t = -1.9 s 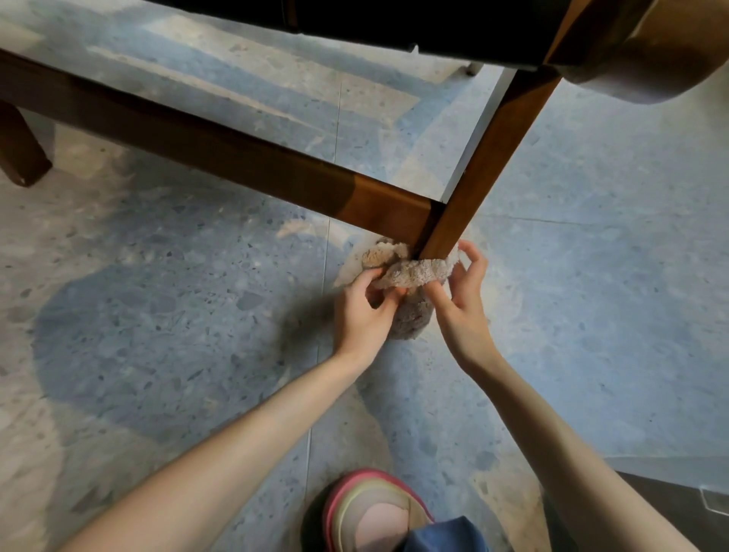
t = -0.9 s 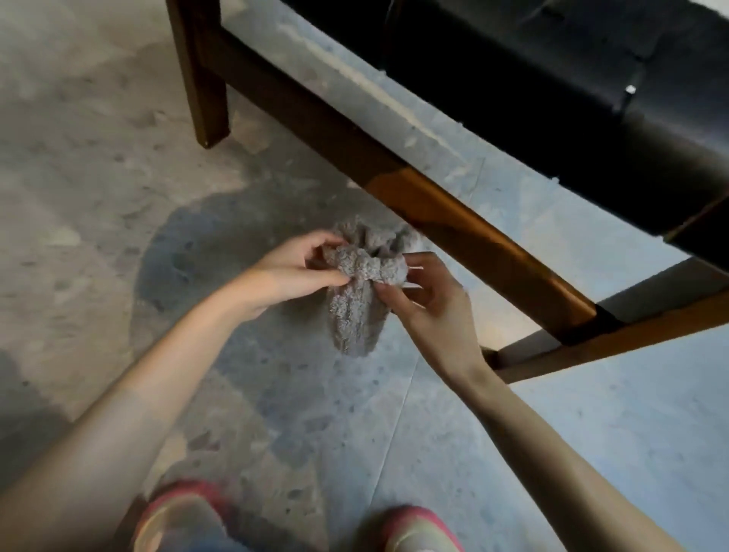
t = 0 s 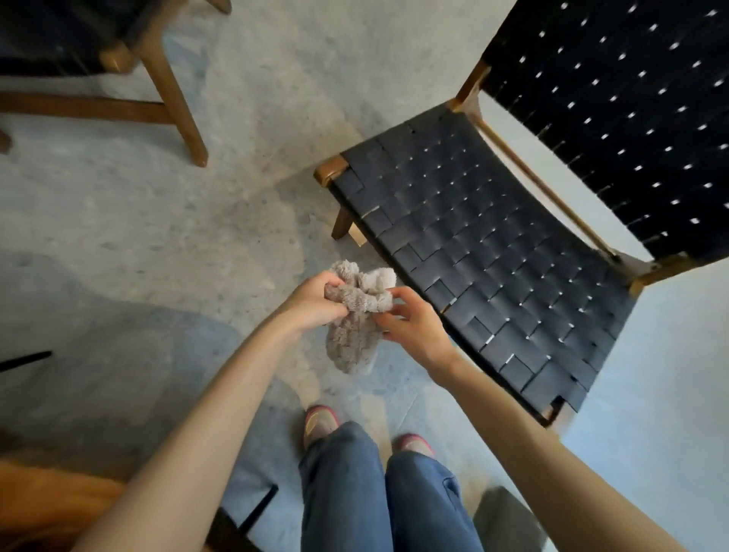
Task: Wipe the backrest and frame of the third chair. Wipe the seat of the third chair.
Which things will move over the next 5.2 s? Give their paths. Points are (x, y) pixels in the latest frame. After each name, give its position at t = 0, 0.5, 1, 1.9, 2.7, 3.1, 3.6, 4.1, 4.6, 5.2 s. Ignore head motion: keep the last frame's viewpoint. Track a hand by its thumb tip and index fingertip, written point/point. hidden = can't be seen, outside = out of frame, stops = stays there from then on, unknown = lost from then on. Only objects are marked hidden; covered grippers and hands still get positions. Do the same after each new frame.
gray fluffy cleaning cloth: (357, 315) (583, 351) outside outside outside outside outside outside outside (584, 45)
left hand: (341, 311)/(349, 286) (575, 326)/(565, 276) outside outside outside outside outside outside outside (597, 52)/(584, 59)
right hand: (373, 312)/(376, 300) (646, 350)/(640, 325) outside outside outside outside outside outside outside (580, 38)/(578, 29)

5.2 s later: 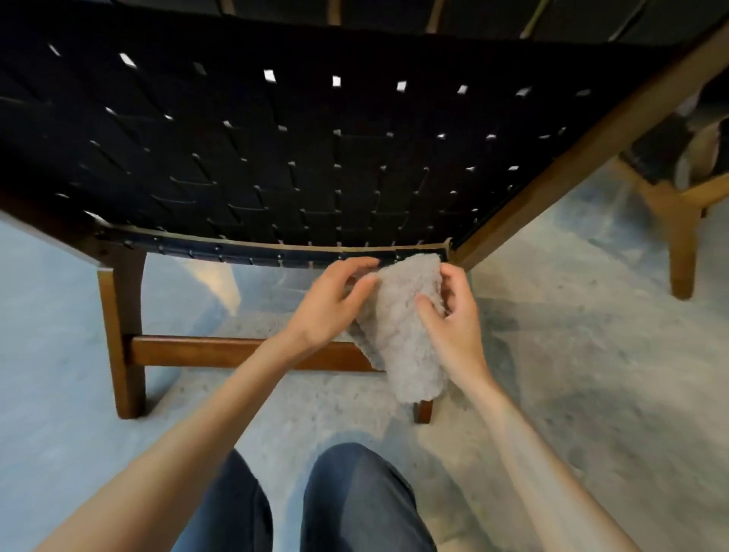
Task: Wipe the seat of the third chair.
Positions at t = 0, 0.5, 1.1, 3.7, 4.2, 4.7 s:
gray fluffy cleaning cloth: (404, 322) (566, 141) (522, 106) (408, 232) (454, 204) (458, 129)
left hand: (375, 276)/(379, 260) (361, 221)/(406, 154) (327, 202)/(373, 136) (293, 200)/(337, 139) (290, 205)/(323, 138) (283, 192)/(311, 123)
right hand: (416, 293)/(425, 262) (523, 164)/(631, 91) (488, 140)/(526, 92) (411, 233)/(428, 205) (449, 213)/(455, 188) (437, 128)/(439, 118)

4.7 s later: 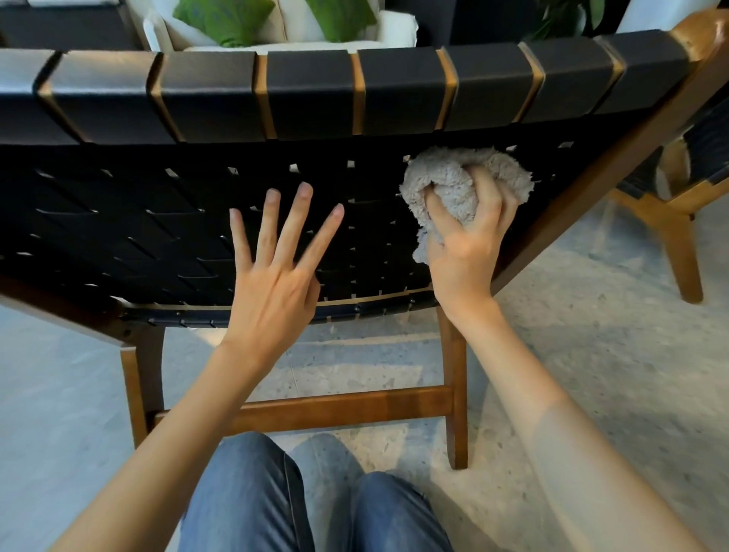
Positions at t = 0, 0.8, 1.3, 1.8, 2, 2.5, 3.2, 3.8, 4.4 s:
gray fluffy cleaning cloth: (458, 188) (427, 276) (432, 173) (400, 253) (390, 281) (388, 279) (370, 205) (357, 296) (337, 191)
left hand: (303, 260)/(326, 199) (297, 270)/(323, 207) (281, 256)/(296, 192) (277, 272)/(296, 210) (278, 277)/(298, 214) (259, 280)/(274, 216) (246, 279)/(255, 211) (243, 291)/(247, 223) (224, 272)/(219, 198)
right hand: (441, 191)/(438, 179) (436, 282)/(413, 279) (404, 168)/(401, 166) (402, 262)/(375, 249) (398, 305)/(371, 288) (405, 297)/(375, 284) (346, 210)/(340, 200) (376, 330)/(337, 311) (322, 201)/(301, 164)

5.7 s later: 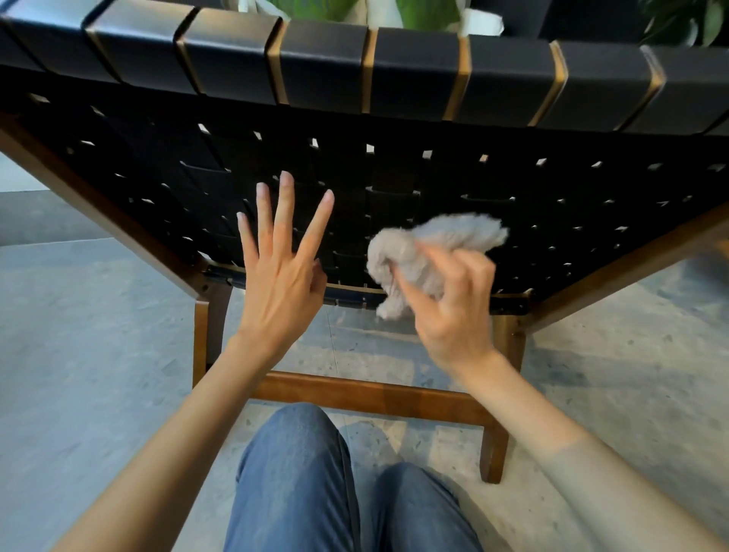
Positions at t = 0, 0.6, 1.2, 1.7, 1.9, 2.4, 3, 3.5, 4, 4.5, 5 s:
gray fluffy cleaning cloth: (424, 253) (407, 187) (395, 288) (350, 169) (348, 166) (356, 250) (369, 286) (371, 289) (285, 166) (281, 159) (299, 221)
left hand: (308, 258)/(318, 187) (287, 245)/(295, 174) (281, 244)/(295, 174) (234, 235)/(233, 150) (216, 238)/(215, 150) (227, 254)/(224, 169) (244, 265)/(233, 176) (221, 287)/(203, 200) (71, 213)/outside (69, 172)/outside (74, 177)/outside
right hand: (397, 265)/(421, 235) (355, 193)/(387, 170) (401, 312)/(365, 292) (348, 183)/(297, 136) (333, 162)/(291, 133) (343, 272)/(320, 271) (355, 310)/(321, 281) (366, 314)/(326, 282) (295, 206)/(223, 157) (280, 183)/(221, 137) (295, 250)/(253, 200)

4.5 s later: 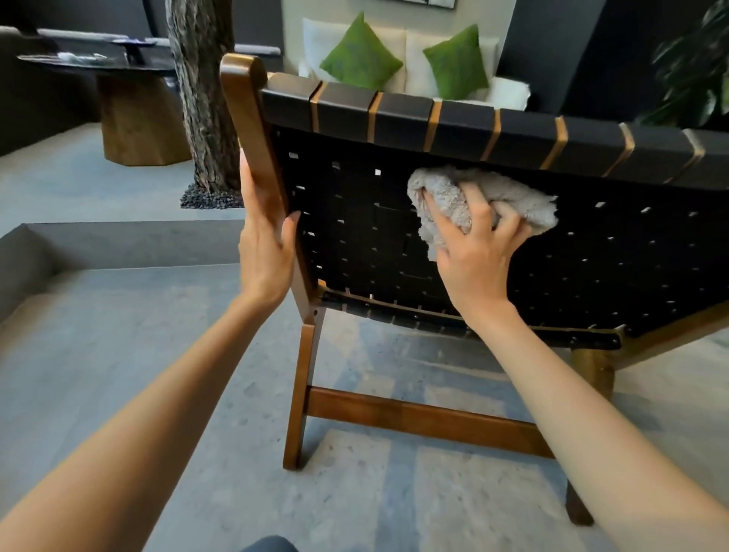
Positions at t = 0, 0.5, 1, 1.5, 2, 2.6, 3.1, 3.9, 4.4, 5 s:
gray fluffy cleaning cloth: (473, 205) (447, 255) (426, 305) (444, 230) (418, 214) (398, 298) (355, 207) (369, 255) (366, 293) (328, 184)
left hand: (294, 210)/(240, 157) (291, 214)/(240, 168) (293, 216)/(242, 169) (292, 218)/(241, 169) (292, 217)/(240, 165) (292, 217)/(240, 168) (293, 215)/(241, 164) (294, 216)/(241, 167) (293, 216)/(241, 165) (278, 216)/(249, 164)
right hand: (458, 223)/(433, 188) (428, 279)/(422, 236) (415, 326)/(393, 300) (430, 254)/(404, 236) (397, 223)/(382, 217) (392, 318)/(352, 287) (389, 204)/(361, 173) (350, 255)/(331, 245) (349, 308)/(322, 268) (307, 178)/(289, 147)

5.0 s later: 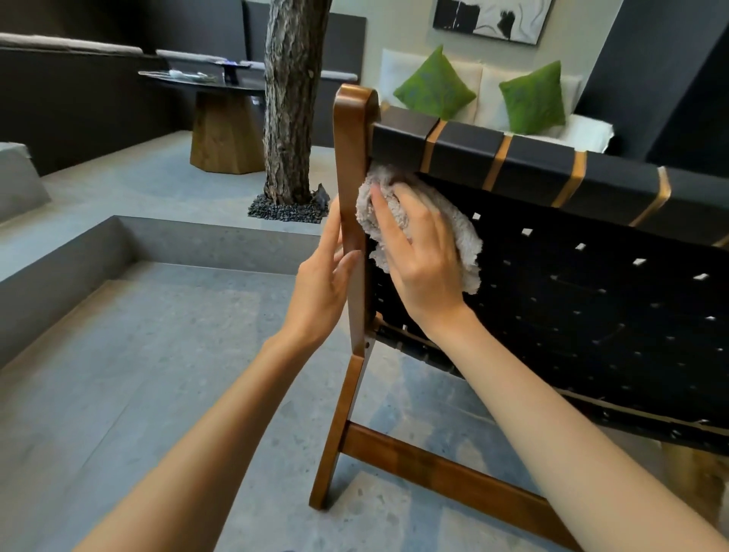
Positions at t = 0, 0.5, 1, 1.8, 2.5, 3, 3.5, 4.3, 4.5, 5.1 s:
gray fluffy cleaning cloth: (419, 225) (415, 254) (410, 294) (414, 342) (534, 387) (721, 457) (724, 466) (581, 397) (519, 314) (407, 235)
left hand: (355, 249)/(337, 194) (349, 254)/(339, 200) (351, 295)/(345, 246) (348, 335)/(349, 280) (431, 383)/(439, 341) (508, 414)/(522, 373) (504, 411)/(525, 370) (431, 367)/(436, 331) (383, 322)/(381, 291) (333, 264)/(333, 187)
right hand: (396, 216)/(385, 182) (380, 248)/(382, 227) (382, 304)/(375, 281) (395, 374)/(384, 340) (535, 431)/(500, 377) outside/(683, 448) (687, 475)/outside (583, 427)/(585, 365) (520, 365)/(526, 295) (385, 256)/(380, 189)

